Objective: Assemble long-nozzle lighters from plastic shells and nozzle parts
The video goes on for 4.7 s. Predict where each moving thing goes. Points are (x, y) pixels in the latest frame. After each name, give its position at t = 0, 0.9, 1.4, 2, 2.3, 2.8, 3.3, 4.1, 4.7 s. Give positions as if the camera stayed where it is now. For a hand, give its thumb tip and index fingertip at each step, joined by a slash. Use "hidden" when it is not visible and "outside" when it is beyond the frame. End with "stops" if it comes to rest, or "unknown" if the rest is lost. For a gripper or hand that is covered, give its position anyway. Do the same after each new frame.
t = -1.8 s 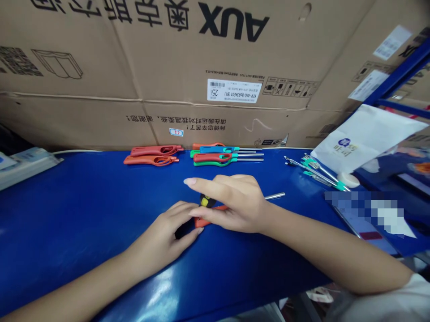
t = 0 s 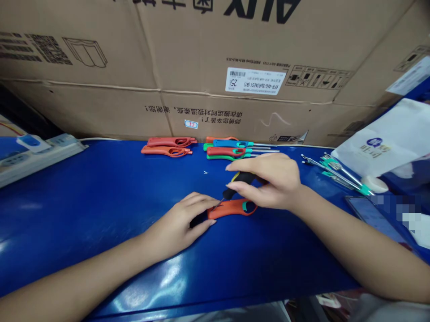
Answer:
black and yellow screwdriver: (236, 185) (232, 208) (230, 202) (224, 196) (226, 183) (228, 194) (223, 186) stops
orange long-nozzle lighter with teal collar: (240, 207) (222, 211) (228, 213) (235, 206) (233, 209) (231, 207) (232, 209) (224, 210) (234, 208)
right hand: (232, 185)/(226, 171) (233, 216)/(222, 192) (243, 215)/(222, 192) (219, 205)/(211, 183) (217, 193)/(213, 174) (220, 203)/(213, 180) (226, 190)/(207, 170) (221, 192)/(207, 169) (228, 189)/(203, 167)

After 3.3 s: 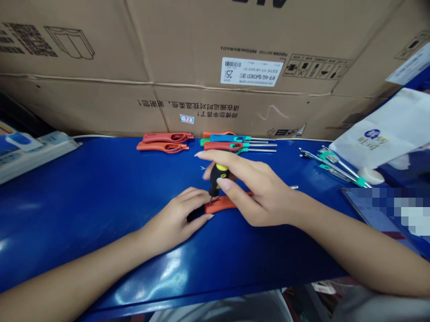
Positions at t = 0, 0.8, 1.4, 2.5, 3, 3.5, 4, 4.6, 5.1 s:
black and yellow screwdriver: (217, 180) (235, 181) (225, 181) (223, 177) (219, 186) (212, 190) (213, 187) (213, 188) (311, 118)
orange long-nozzle lighter with teal collar: (229, 203) (221, 204) (231, 202) (238, 200) (225, 206) (224, 206) (224, 205) (236, 211) (243, 209)
right hand: (220, 184)/(201, 164) (215, 187)/(202, 164) (222, 183)/(196, 162) (231, 176)/(207, 158) (211, 196)/(204, 175) (214, 194)/(200, 180) (213, 197)/(196, 174) (216, 192)/(198, 181) (312, 109)/(330, 81)

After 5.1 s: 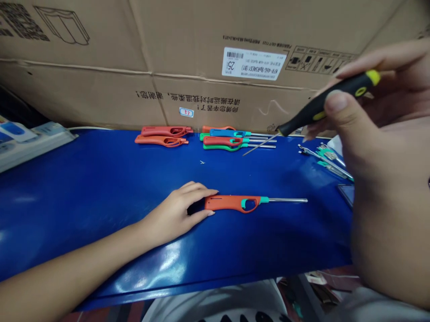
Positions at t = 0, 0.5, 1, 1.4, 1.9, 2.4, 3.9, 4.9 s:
black and yellow screwdriver: (314, 111) (320, 153) (311, 162) (318, 168) stops
orange long-nozzle lighter with teal collar: (242, 203) (243, 202) (244, 202) (244, 202) (230, 134) (233, 130) (240, 129) (235, 131)
left hand: (212, 211)/(221, 193) (211, 208)/(221, 192) (216, 217)/(225, 195) (227, 208)/(236, 195) (214, 138)/(220, 130) (223, 130)/(227, 127) (232, 134)/(233, 129) (161, 151)/(159, 140)
right hand: (316, 102)/(335, 72) (316, 160)/(315, 152) (304, 170)/(301, 159) (267, 168)/(265, 165) (275, 153)/(264, 149) (259, 165)/(249, 163) (256, 172)/(250, 170) (252, 176)/(248, 171)

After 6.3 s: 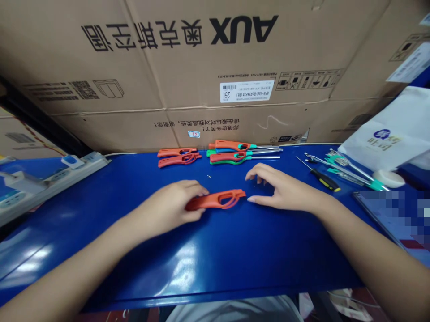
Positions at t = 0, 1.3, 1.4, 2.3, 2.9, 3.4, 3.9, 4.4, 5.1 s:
orange slotted shell half: (215, 199) (234, 205) (233, 200) (239, 240) (236, 225) (235, 220) stops
orange plastic shell half: (215, 203) (234, 209) (233, 209) (232, 201) (231, 200) (232, 200) (232, 199) (232, 199) (235, 197)
left hand: (201, 209)/(205, 200) (223, 215)/(229, 197) (223, 214)/(228, 195) (221, 209)/(225, 196) (223, 221)/(229, 207) (216, 217)/(228, 210) (220, 218)/(229, 209) (222, 214)/(228, 211) (228, 235)/(242, 213)
right hand: (251, 200)/(247, 183) (244, 218)/(246, 206) (245, 209)/(246, 205) (253, 219)/(254, 224) (248, 215)/(246, 207) (247, 212)/(249, 210) (247, 210)/(248, 211) (247, 211)/(246, 208) (297, 162)/(288, 159)

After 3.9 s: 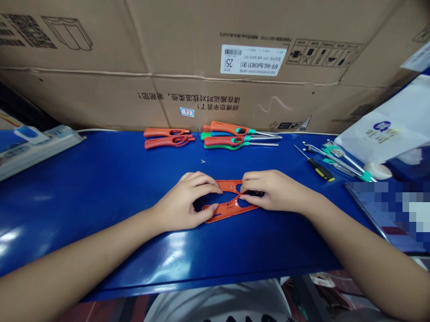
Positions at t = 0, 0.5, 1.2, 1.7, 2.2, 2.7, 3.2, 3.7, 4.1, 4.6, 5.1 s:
orange slotted shell half: (230, 208) (230, 206) (233, 206) (226, 195) (222, 193) (217, 192) (217, 192) (220, 191) (220, 191) (216, 192) (220, 193)
orange plastic shell half: (228, 186) (227, 186) (231, 184) (223, 176) (221, 175) (213, 174) stops
metal nozzle with white wire and tube: hidden hidden hidden hidden hidden (255, 161) (242, 174) (241, 177) (240, 181) (241, 191) (244, 188)
left hand: (214, 205)/(224, 196) (216, 201)/(223, 198) (221, 222)/(238, 200) (217, 203)/(226, 190) (215, 200)/(222, 190) (212, 195)/(214, 185) (214, 193)/(212, 182) (213, 194)/(219, 186) (211, 189)/(220, 184) (210, 186)/(212, 187) (213, 194)/(218, 188)
right hand: (242, 197)/(244, 199) (243, 198)/(242, 195) (297, 150)/(287, 146) (325, 158)/(330, 157) unknown

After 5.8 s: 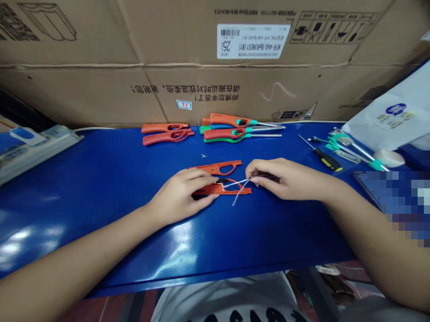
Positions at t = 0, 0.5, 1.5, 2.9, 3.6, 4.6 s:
left hand: (216, 194)/(220, 184) (215, 192)/(220, 184) (215, 193)/(219, 185) (213, 198)/(226, 190) (212, 193)/(222, 183) (212, 193)/(219, 186)

